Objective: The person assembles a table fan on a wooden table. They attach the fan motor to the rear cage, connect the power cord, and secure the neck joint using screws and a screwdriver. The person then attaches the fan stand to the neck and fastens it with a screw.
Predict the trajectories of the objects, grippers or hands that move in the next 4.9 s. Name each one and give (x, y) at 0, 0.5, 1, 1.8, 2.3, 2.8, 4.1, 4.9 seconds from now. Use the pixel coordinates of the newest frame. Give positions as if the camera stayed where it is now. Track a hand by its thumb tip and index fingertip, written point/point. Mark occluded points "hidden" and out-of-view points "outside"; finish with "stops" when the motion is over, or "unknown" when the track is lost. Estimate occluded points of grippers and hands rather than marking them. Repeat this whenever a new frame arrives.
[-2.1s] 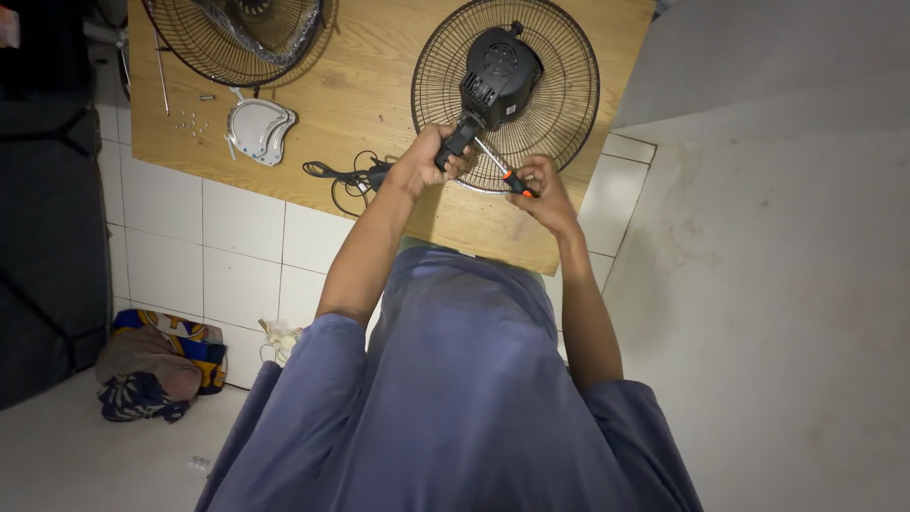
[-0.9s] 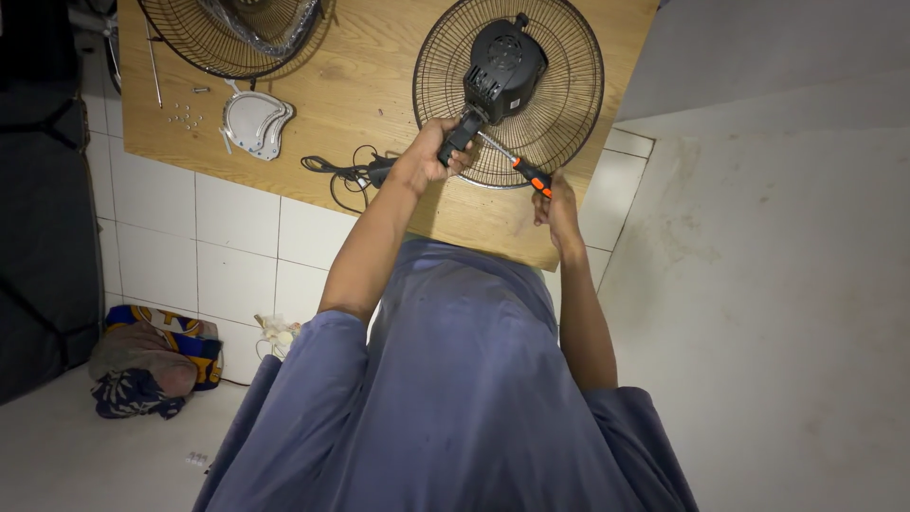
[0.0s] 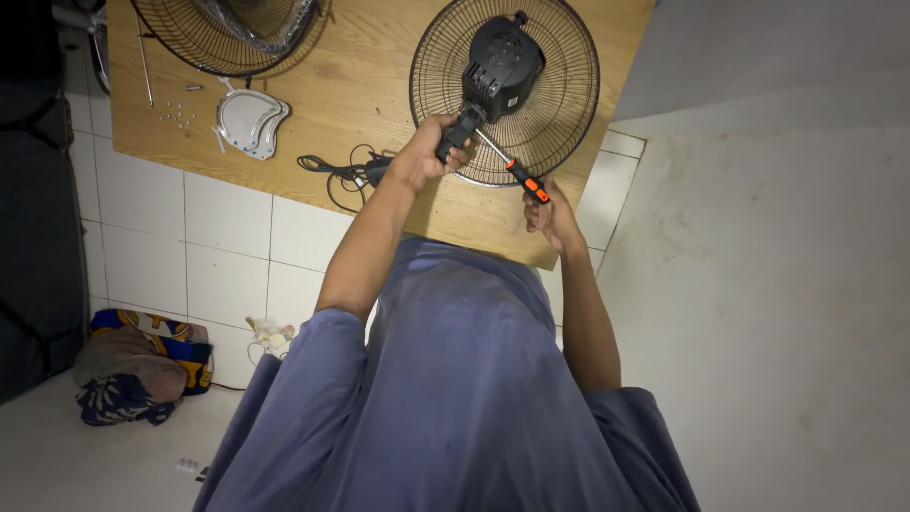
black and orange screwdriver: (516, 171) (521, 162) (523, 161) (526, 161) (526, 161) (526, 160) (531, 166) (466, 208)
right hand: (550, 175)/(533, 196) (547, 174)/(540, 173) (544, 176)/(542, 172) (538, 178)/(546, 164) (533, 178)/(544, 164) (533, 168)/(537, 181) (534, 175)/(546, 168) (469, 218)/(475, 204)

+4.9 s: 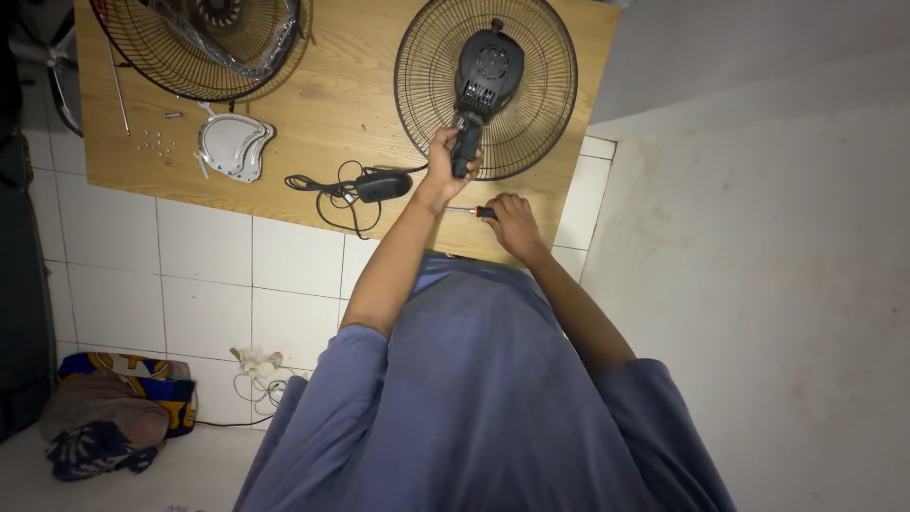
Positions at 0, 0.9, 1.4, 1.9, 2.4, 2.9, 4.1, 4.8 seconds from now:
black and orange screwdriver: (479, 212) (478, 196) (469, 193) (444, 181) stops
plastic-wrapped tubular fan stand: (227, 34) (227, 34) (227, 34) (227, 34) (227, 34) (227, 34) (227, 34) outside
left hand: (454, 129)/(473, 139) (444, 187)/(449, 178) (395, 207)/(402, 197) (300, 220)/(315, 208) (226, 245)/(248, 231) (170, 197)/(188, 181) (110, 18)/outside (158, 19)/(133, 9)
right hand: (484, 222)/(488, 207) (479, 210)/(482, 186) (451, 213)/(453, 186) (310, 208)/(302, 185) (240, 203)/(234, 185) (199, 153)/(192, 136) (169, 119)/(167, 103) (212, 189)/(221, 178)

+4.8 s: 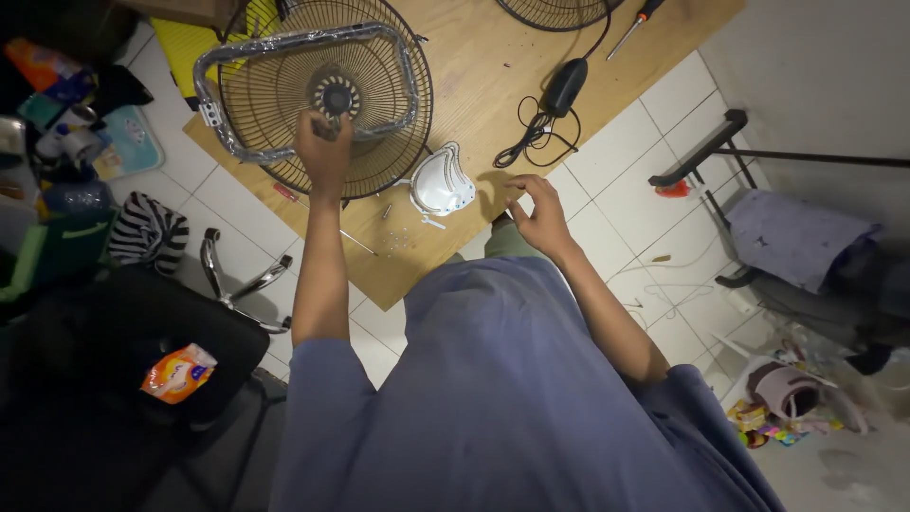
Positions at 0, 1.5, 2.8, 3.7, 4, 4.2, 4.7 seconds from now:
plastic-wrapped tubular fan stand: (310, 94) (525, 95) (736, 91) (725, 84) (729, 76) (726, 67) (659, 69)
left hand: (347, 118)/(329, 127) (511, 140)/(480, 182) (731, 49)/(752, 63) (506, 78)/(504, 62) (498, 74)/(499, 71) (508, 53)/(507, 49) (568, 18)/(565, 14)
right hand: (508, 202)/(508, 184) (646, 143)/(669, 100) (806, 95)/(826, 74) (810, 56)/(821, 41) (816, 40)/(827, 26) (810, 32)/(820, 16) (742, 6)/(735, 8)

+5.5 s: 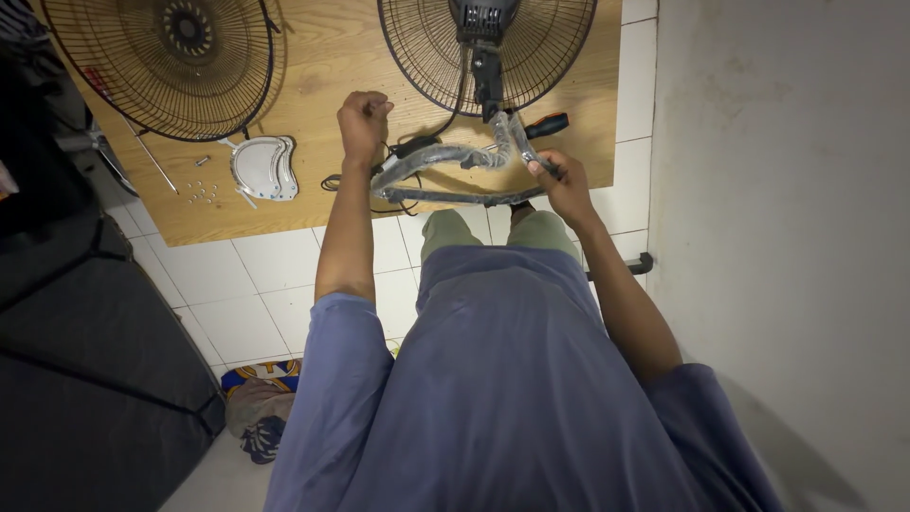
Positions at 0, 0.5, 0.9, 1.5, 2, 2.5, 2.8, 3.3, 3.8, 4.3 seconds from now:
black fan motor with rear cage: (486, 18) (486, 18) (486, 18) (486, 18) (486, 18) (486, 18) (486, 18) (486, 18) (486, 18) (508, 0)
plastic-wrapped tubular fan stand: (466, 168) (466, 172) (479, 177) (487, 146) (476, 131) (473, 130) (470, 132) (473, 136) (472, 140) (481, 144)
left hand: (391, 105)/(384, 102) (345, 80)/(342, 64) (473, 250)/(469, 253) (546, 146)/(502, 104) (540, 117)/(505, 90) (506, 119)/(497, 95) (515, 126)/(497, 92) (523, 117)/(498, 85) (492, 118)/(491, 91) (499, 92)/(510, 94)
right hand: (532, 164)/(530, 167) (532, 179)/(533, 179) (552, 183)/(549, 183) (560, 148)/(557, 152) (552, 130)/(550, 139) (548, 128)/(549, 139) (549, 129)/(543, 134) (547, 128)/(546, 136) (546, 124)/(555, 134) (553, 125)/(563, 129)

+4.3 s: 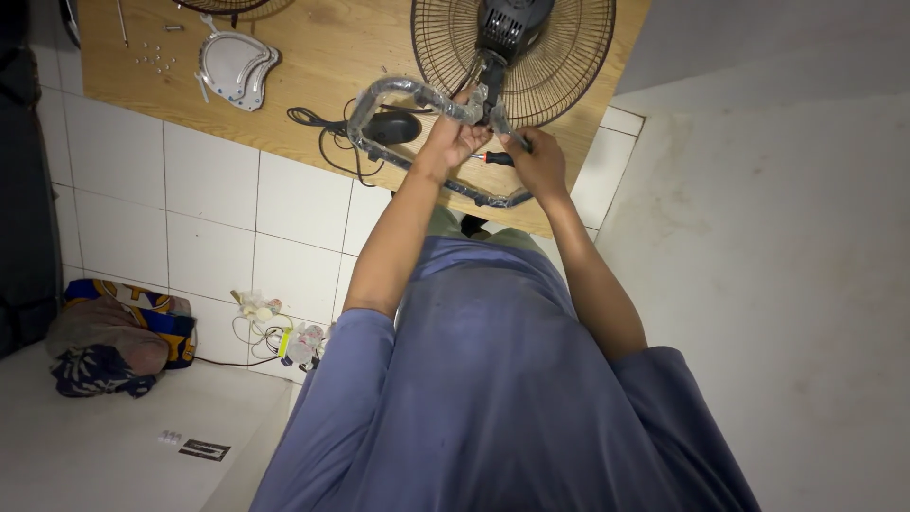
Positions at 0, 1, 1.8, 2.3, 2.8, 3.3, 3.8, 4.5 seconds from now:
black fan motor with rear cage: (513, 26) (516, 24) (518, 1) stops
plastic-wrapped tubular fan stand: (441, 139) (450, 142) (458, 118) stops
silver bolt: (173, 27) (173, 27) (173, 27) (173, 27) (173, 27) (173, 27) (173, 27) (132, 37)
left hand: (471, 90)/(480, 98) (474, 90)/(484, 101) (458, 153)/(468, 139) (360, 157)/(372, 144) (232, 145)/(246, 134) (159, 123)/(172, 113) (98, 76)/(113, 70) (80, 40)/(76, 18)
right hand: (503, 137)/(511, 147) (492, 146)/(501, 151) (463, 142)/(474, 115) (338, 152)/(336, 136) (195, 112)/(186, 95) (125, 69)/(123, 64) (136, 18)/(138, 16) (101, 34)/(99, 25)

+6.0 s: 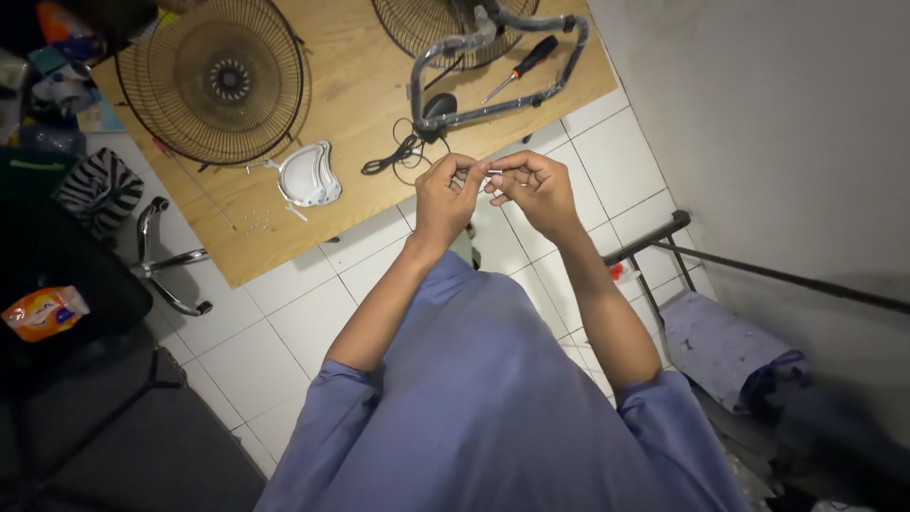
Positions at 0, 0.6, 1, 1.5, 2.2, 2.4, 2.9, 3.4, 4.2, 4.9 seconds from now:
silver bolt: (492, 171) (525, 49) outside outside outside outside outside (492, 23) (480, 25) (478, 21)
left hand: (485, 163)/(477, 167) (518, 42)/(512, 52) outside outside outside outside outside (454, 33)/(452, 49) (472, 44)/(459, 45) (469, 41)/(454, 53)
right hand: (496, 175)/(491, 164) (533, 50)/(525, 61) outside outside outside outside outside (498, 23)/(489, 30) (484, 28)/(477, 33) (482, 22)/(475, 29)

